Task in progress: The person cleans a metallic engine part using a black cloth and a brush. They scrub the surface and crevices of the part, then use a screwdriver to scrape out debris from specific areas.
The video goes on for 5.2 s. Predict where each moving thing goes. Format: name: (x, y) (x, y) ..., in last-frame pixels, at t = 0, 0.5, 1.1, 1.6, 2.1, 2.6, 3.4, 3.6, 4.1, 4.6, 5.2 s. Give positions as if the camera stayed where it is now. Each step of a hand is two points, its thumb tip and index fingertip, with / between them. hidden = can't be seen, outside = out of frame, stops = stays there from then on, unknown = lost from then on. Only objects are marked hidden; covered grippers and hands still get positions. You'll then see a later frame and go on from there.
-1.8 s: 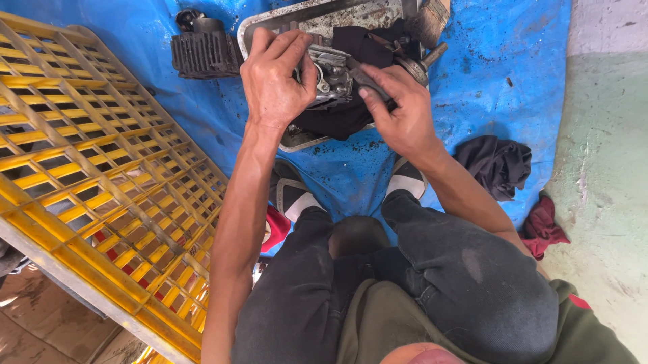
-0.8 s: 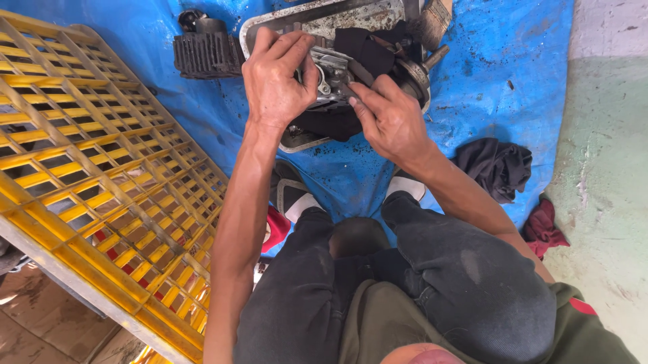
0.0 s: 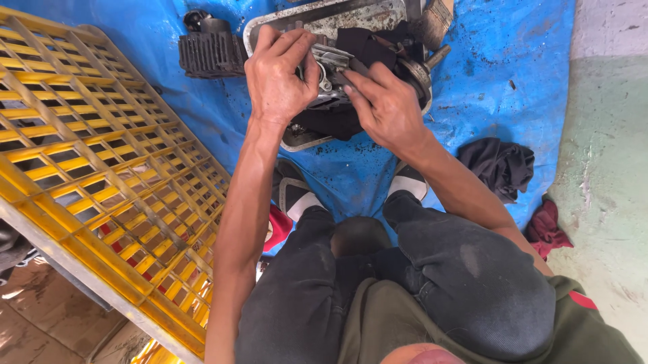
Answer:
small folded dark abrasive cloth: (343, 80) (340, 78) (344, 79) (383, 79) (349, 85) (344, 81) (341, 75) (351, 89) (343, 81) stops
right hand: (348, 91)/(346, 74) (346, 87)/(344, 70) (351, 91)/(349, 74) (391, 84)/(386, 75) (356, 96)/(356, 82) (350, 89)/(348, 76) (349, 83)/(347, 70) (357, 97)/(356, 85) (351, 90)/(348, 76) stops

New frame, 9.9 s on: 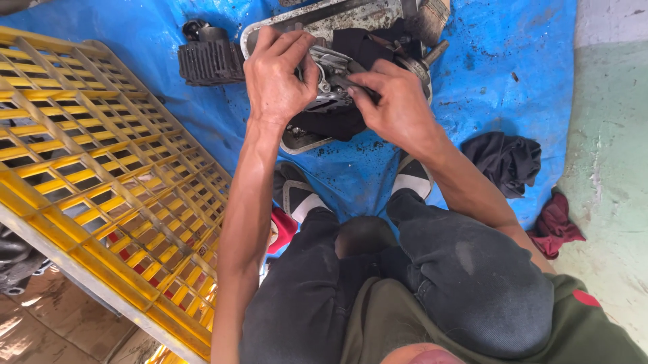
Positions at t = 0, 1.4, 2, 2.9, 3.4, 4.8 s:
silver metal engine part: (323, 74) (328, 86) (312, 81) (306, 77) stops
small folded dark abrasive cloth: (345, 83) (362, 116) (341, 104) (328, 109) (324, 109) (324, 99)
left hand: (306, 54)/(311, 36) (317, 71)/(327, 53) (303, 53)/(298, 33) (297, 33)/(300, 30) (299, 36)/(301, 30) (292, 34)/(294, 27)
right hand: (353, 93)/(350, 79) (370, 122)/(365, 112) (346, 107)/(343, 97) (336, 114)/(333, 105) (333, 114)/(329, 104) (332, 109)/(329, 95)

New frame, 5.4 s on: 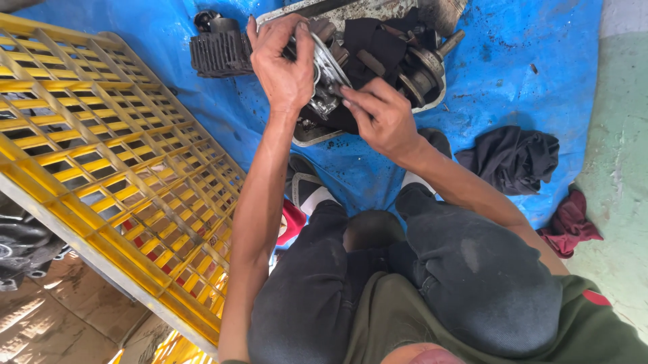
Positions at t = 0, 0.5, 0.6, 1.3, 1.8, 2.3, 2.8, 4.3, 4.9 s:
silver metal engine part: (320, 72) (317, 72) (315, 71) (312, 72) (315, 69) (323, 75) (324, 66) (330, 66) (330, 62)
small folded dark abrasive cloth: (339, 93) (328, 82) (337, 94) (363, 122) (319, 97) (349, 99) (334, 84) hidden hidden
left hand: (303, 26)/(304, 19) (300, 28)/(302, 22) (297, 26)/(299, 23) (290, 30)/(296, 25) (302, 34)/(305, 27) (308, 32)/(310, 26) (312, 31)/(311, 25) (322, 28)/(322, 21) (327, 32)/(325, 26)
right hand: (349, 103)/(343, 89) (336, 91)/(333, 77) (344, 102)/(341, 91) (370, 127)/(368, 116) (331, 103)/(323, 91) (359, 104)/(351, 92) (336, 90)/(338, 81) (355, 111)/(333, 99) (357, 101)/(331, 95)

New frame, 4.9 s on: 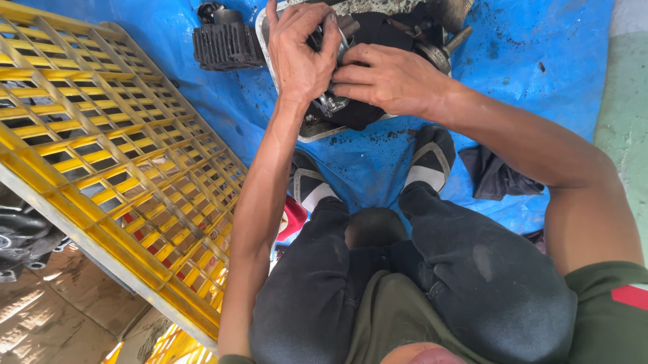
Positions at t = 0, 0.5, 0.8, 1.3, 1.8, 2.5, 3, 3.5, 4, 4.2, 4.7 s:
silver metal engine part: (335, 53) (334, 64) (328, 63) (328, 60) (330, 60) (331, 63) (325, 64) (327, 68) (319, 65) stops
small folded dark abrasive cloth: hidden hidden (343, 75) (339, 75) (337, 82) (338, 93) (335, 88) (344, 89) (339, 96) (347, 91) (333, 86)
left hand: (333, 21)/(331, 14) (326, 19)/(326, 12) (315, 15)/(316, 12) (309, 13)/(309, 7) (315, 17)/(314, 11) (316, 19)/(316, 12) (313, 21)/(314, 14) (315, 24)/(316, 19) (303, 23)/(309, 17) (295, 18)/(301, 15) (295, 16)/(299, 13)
right hand: (363, 93)/(336, 86) (367, 104)/(347, 101) (350, 79)/(343, 62) (346, 78)/(345, 65) (350, 84)/(343, 74) (352, 97)/(341, 87) (346, 93)/(339, 81) (359, 90)/(351, 79) (350, 102)/(342, 88) (358, 98)/(354, 83) (344, 100)/(337, 86)

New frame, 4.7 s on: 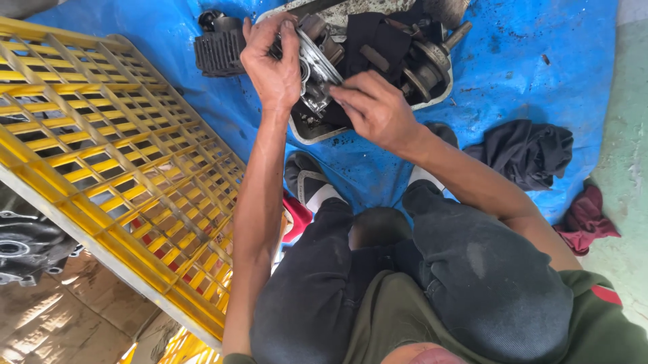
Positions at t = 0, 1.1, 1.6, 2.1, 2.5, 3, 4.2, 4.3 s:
silver metal engine part: (311, 68) (323, 69) (327, 69) (320, 62) (326, 64) (328, 72) (323, 73) (322, 71)
small folded dark abrasive cloth: (329, 89) (399, 38) (378, 64) stops
wooden brush with red tip: (451, 8) (451, 8) (454, 6) (456, 5) (373, 65) (380, 57) (368, 49) (357, 58)
left hand: (289, 22)/(292, 20) (300, 24)/(306, 19) (302, 24)/(308, 19) (301, 23)/(304, 3) (313, 35)/(315, 18) (312, 38)/(314, 23) (307, 37)/(311, 25) (306, 36)/(311, 25)
right hand: (340, 103)/(332, 90) (404, 35)/(398, 18) (427, 11)/(439, 3) outside (362, 87)/(366, 60) (369, 79)/(379, 54) (360, 75)/(367, 49) (355, 89)/(365, 66)

